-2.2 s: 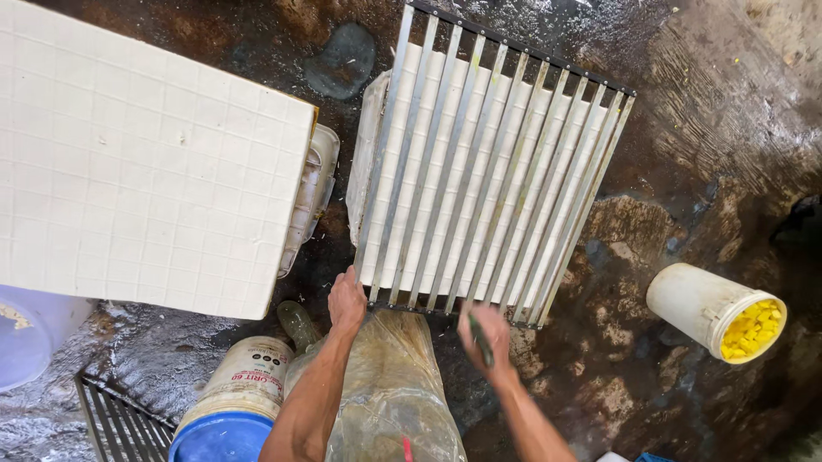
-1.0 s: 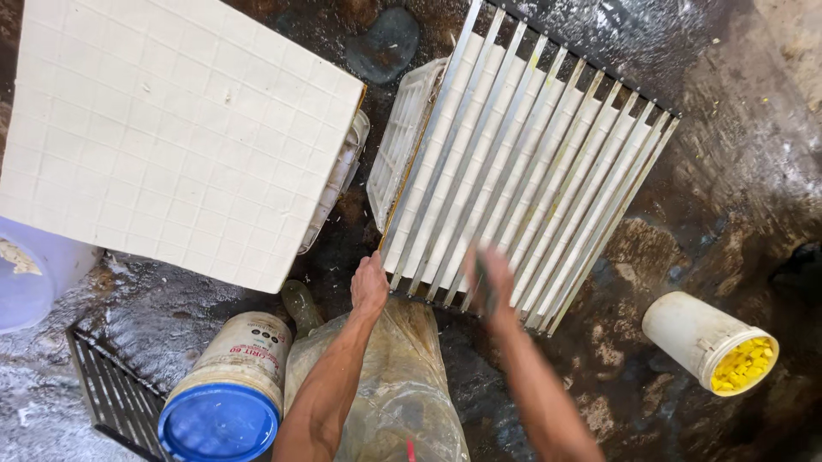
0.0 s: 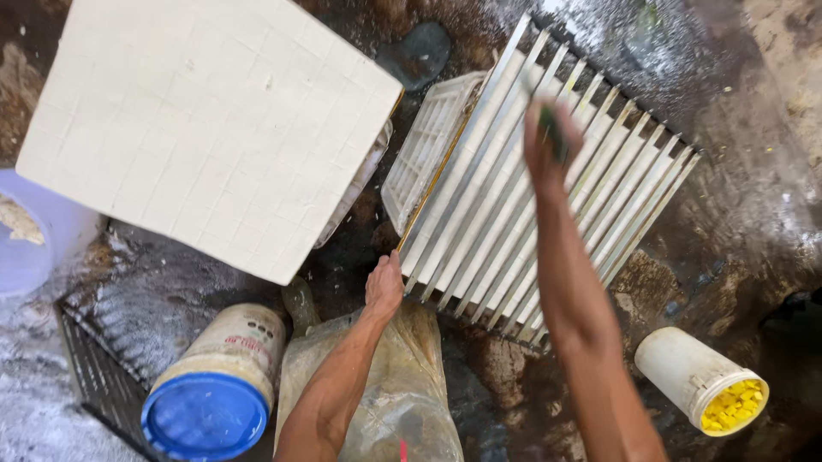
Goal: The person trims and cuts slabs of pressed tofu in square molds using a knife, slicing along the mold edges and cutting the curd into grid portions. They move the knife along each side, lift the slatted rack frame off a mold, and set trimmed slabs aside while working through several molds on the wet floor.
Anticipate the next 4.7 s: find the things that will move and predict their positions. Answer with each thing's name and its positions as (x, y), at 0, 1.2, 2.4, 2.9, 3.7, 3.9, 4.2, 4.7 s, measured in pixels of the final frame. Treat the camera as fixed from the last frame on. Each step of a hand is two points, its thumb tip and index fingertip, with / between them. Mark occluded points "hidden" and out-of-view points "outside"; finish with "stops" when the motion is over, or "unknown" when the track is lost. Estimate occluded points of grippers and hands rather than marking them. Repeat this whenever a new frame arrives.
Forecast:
green-handled knife: (545, 118) (632, 362) (329, 243) (330, 247) (377, 115) (337, 190) (264, 324) (326, 169)
metal cutting rack with closely spaced slats: (539, 193) (571, 226) (235, 115) (241, 114) stops
left hand: (394, 271)/(394, 251) (391, 328)/(423, 300) (88, 43)/(92, 26) (93, 51)/(100, 43) (96, 51)/(106, 41) (98, 51)/(107, 42) (103, 55)/(110, 46) (96, 63)/(109, 42)
right hand: (530, 104)/(530, 114) (628, 333)/(642, 342) (324, 235)/(338, 232) (323, 240)/(335, 236) (373, 93)/(378, 89) (334, 177)/(340, 170) (266, 300)/(266, 296) (323, 158)/(327, 153)

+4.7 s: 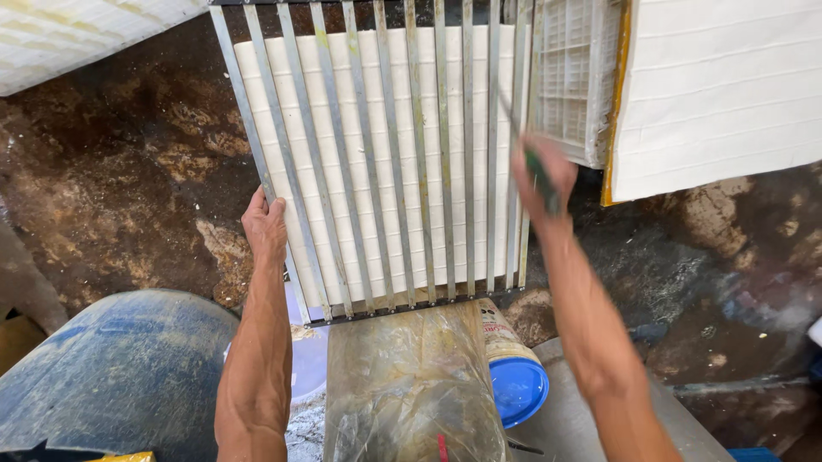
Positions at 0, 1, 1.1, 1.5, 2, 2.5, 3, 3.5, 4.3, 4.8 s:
green-handled knife: (528, 154) (521, 194) (505, 120) (491, 330) (468, 149) (442, 69) (452, 221) (426, 331) (413, 248) (387, 342)
metal cutting rack with closely spaced slats: (388, 154) (395, 156) (397, 153) (398, 158) (406, 153) (408, 150) (412, 149) (414, 153) (408, 143) (400, 146)
left hand: (282, 197)/(273, 175) (284, 191)/(276, 169) (284, 191)/(275, 169) (292, 216)/(277, 197) (315, 299)/(303, 281) (319, 296)/(306, 275) (324, 297)/(312, 278) (328, 297)/(315, 277) (331, 294)/(319, 274) (332, 289)/(317, 270)
right hand: (520, 146)/(518, 139) (512, 182)/(506, 180) (496, 116)/(491, 116) (478, 312)/(478, 302) (450, 138)/(453, 141) (425, 56)/(423, 54) (429, 199)/(433, 211) (409, 312)/(409, 309) (385, 229)/(393, 236) (365, 310)/(371, 313)

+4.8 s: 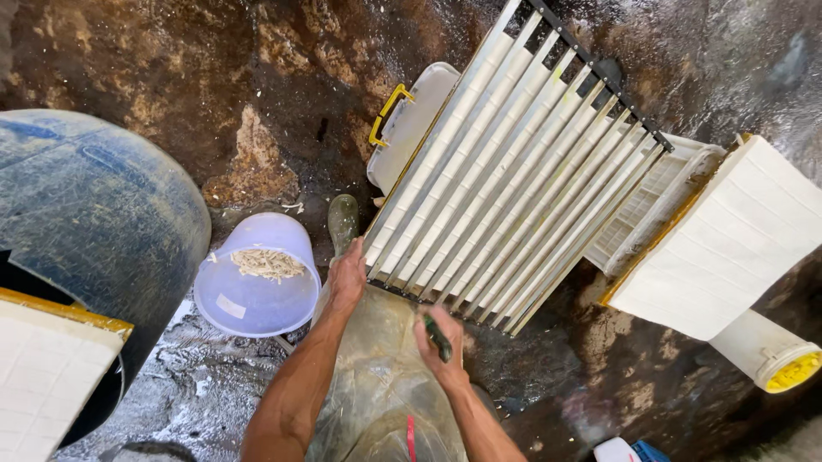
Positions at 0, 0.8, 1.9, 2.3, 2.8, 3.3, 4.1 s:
green-handled knife: (433, 331) (477, 248) hidden hidden (253, 258) (64, 237) (384, 388)
metal cutting rack with closely spaced slats: (506, 180) (496, 176) (526, 304) outside outside outside outside
left hand: (365, 254)/(361, 229) (372, 250)/(368, 227) (449, 306)/(458, 279) outside outside outside outside
right hand: (428, 295)/(426, 299) (466, 214)/(458, 230) (596, 306)/(596, 299) (568, 238)/(575, 230) (225, 262)/(248, 242) (33, 239)/(52, 224) (377, 388)/(384, 379)

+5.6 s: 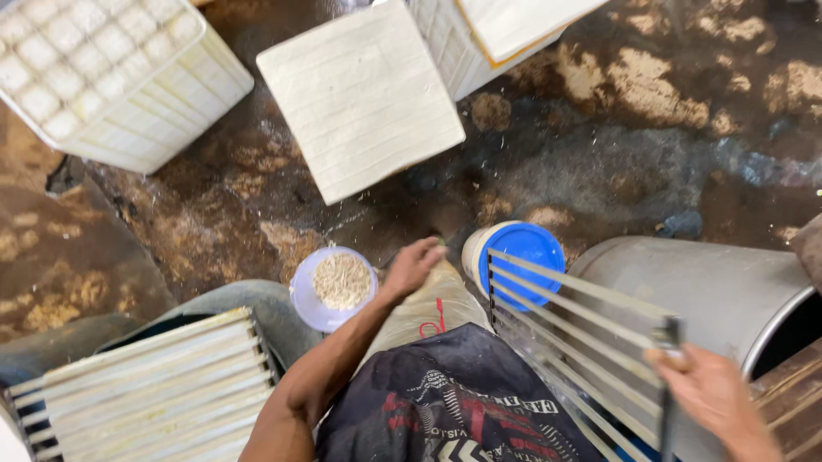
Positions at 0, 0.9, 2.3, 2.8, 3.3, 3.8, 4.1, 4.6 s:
green-handled knife: (670, 341) (795, 158) outside outside outside outside outside outside
metal cutting rack with widely spaced slats: (581, 366) (695, 4) outside outside (489, 9) (487, 14) (485, 22) (483, 24)
left hand: (443, 250)/(437, 238) outside outside (551, 34)/(552, 48) (530, 58)/(542, 55) (530, 61)/(532, 61) (529, 58)/(527, 62) (540, 57)/(542, 62)
right hand: (655, 363)/(671, 369) (779, 144)/(798, 110) outside outside outside outside outside outside

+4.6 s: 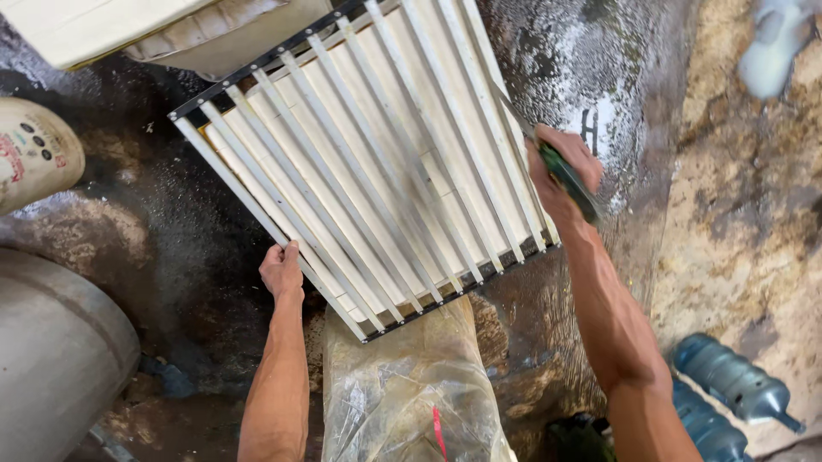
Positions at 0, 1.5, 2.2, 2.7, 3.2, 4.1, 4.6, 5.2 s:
green-handled knife: (546, 154) (494, 162) (417, 67) (516, 253) (470, 230) (487, 314) (339, 102) (348, 129)
metal cutting rack with widely spaced slats: (379, 160) (381, 170) (382, 169) (391, 168) (395, 162) (408, 158) stops
left hand: (294, 239)/(293, 243) (306, 246)/(302, 250) (306, 244)/(305, 249) (311, 241)/(312, 248) (313, 239)/(310, 240) (363, 308)/(344, 286) stops
right hand: (532, 145)/(542, 131) (487, 164)/(485, 152) (411, 76)/(409, 61) (499, 243)/(497, 243) (453, 219)/(453, 213) (467, 290)/(464, 284) (330, 110)/(328, 98) (342, 135)/(340, 124)

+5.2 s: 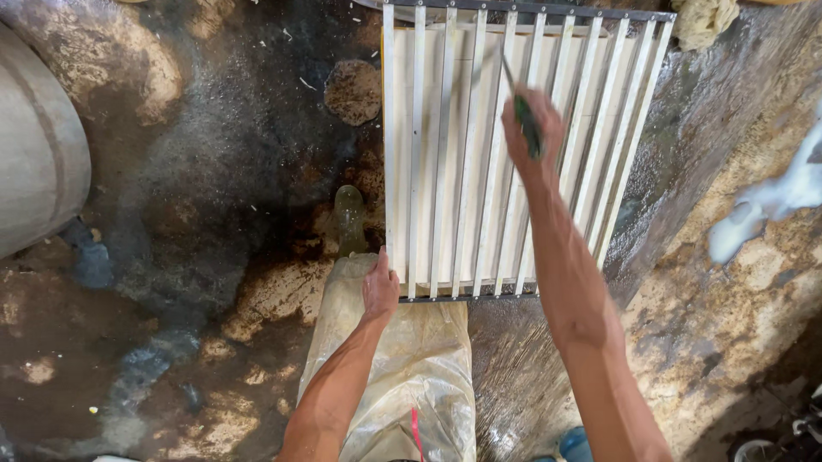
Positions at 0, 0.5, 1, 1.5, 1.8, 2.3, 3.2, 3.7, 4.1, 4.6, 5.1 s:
green-handled knife: (520, 107) (522, 221) (508, 223) (489, 229) (502, 233) (462, 302) (436, 341) outside outside (695, 33) outside
metal cutting rack with widely spaced slats: (511, 157) (513, 160) (515, 156) (516, 154) (515, 154) (519, 154) (514, 163) (553, 203) (804, 57) outside outside
left hand: (392, 269)/(381, 242) (395, 271)/(385, 243) (398, 270)/(388, 242) (399, 271)/(388, 245) (402, 274)/(390, 245) (404, 277)/(393, 248) (402, 267)/(393, 237) (492, 315)/(500, 275) (250, 351)/(333, 290) outside outside
right hand: (511, 108)/(517, 99) (508, 211)/(509, 210) (498, 204)/(500, 198) (472, 215)/(478, 214) (487, 226)/(491, 234) (451, 284)/(453, 280) (432, 332)/(432, 323) outside (810, 357)/outside (674, 18)/(669, 46) outside

